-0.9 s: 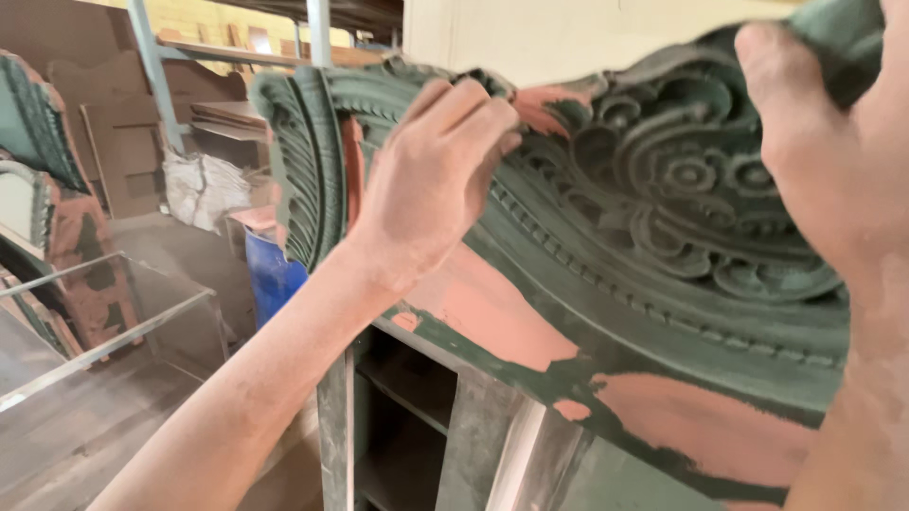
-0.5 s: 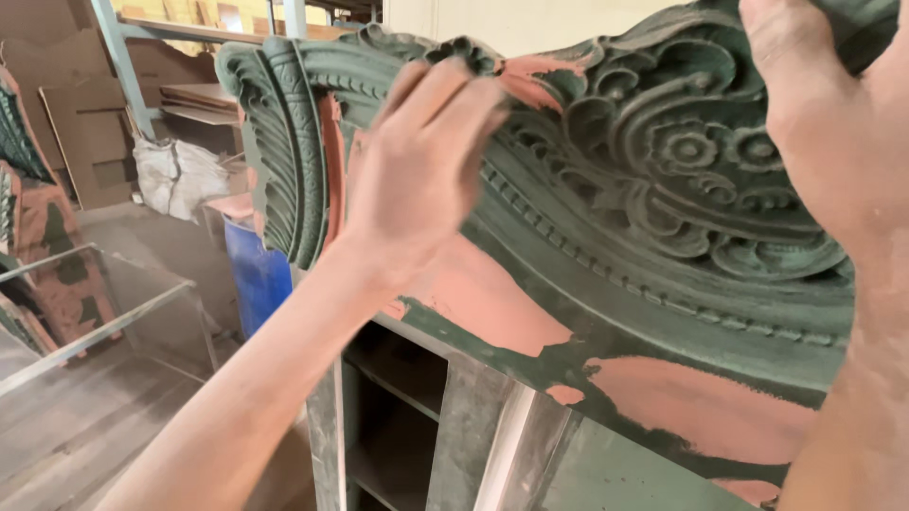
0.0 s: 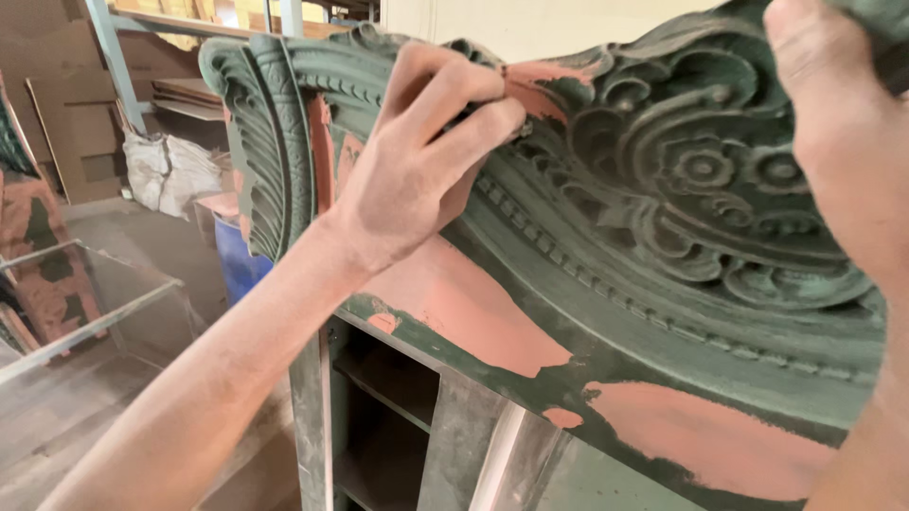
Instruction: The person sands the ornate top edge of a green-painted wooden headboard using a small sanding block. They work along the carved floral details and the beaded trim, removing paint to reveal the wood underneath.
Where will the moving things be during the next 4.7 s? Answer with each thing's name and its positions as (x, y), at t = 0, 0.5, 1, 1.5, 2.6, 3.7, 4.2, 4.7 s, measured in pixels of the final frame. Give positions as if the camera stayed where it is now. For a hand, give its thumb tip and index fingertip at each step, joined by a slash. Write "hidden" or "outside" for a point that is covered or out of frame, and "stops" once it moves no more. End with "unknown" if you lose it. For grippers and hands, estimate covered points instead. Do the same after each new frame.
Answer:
small sanding block: (520, 126) (547, 114) (469, 94) (470, 94) (476, 89) (495, 107) (458, 287) (434, 410)
left hand: (497, 125)/(509, 111) (493, 135)/(524, 125) (469, 109)/(459, 113) (475, 90)/(466, 82) (436, 125)/(470, 99) (473, 126)/(483, 114) (488, 111)/(488, 94) (440, 404)/(436, 408)
right hand: (805, 52)/(785, 109) (779, 60)/(767, 62) (801, 28)/(784, 112) (780, 51)/(762, 69) (798, 51)/(820, 17) (800, 44)/(777, 80) (789, 102)/(788, 151) unknown

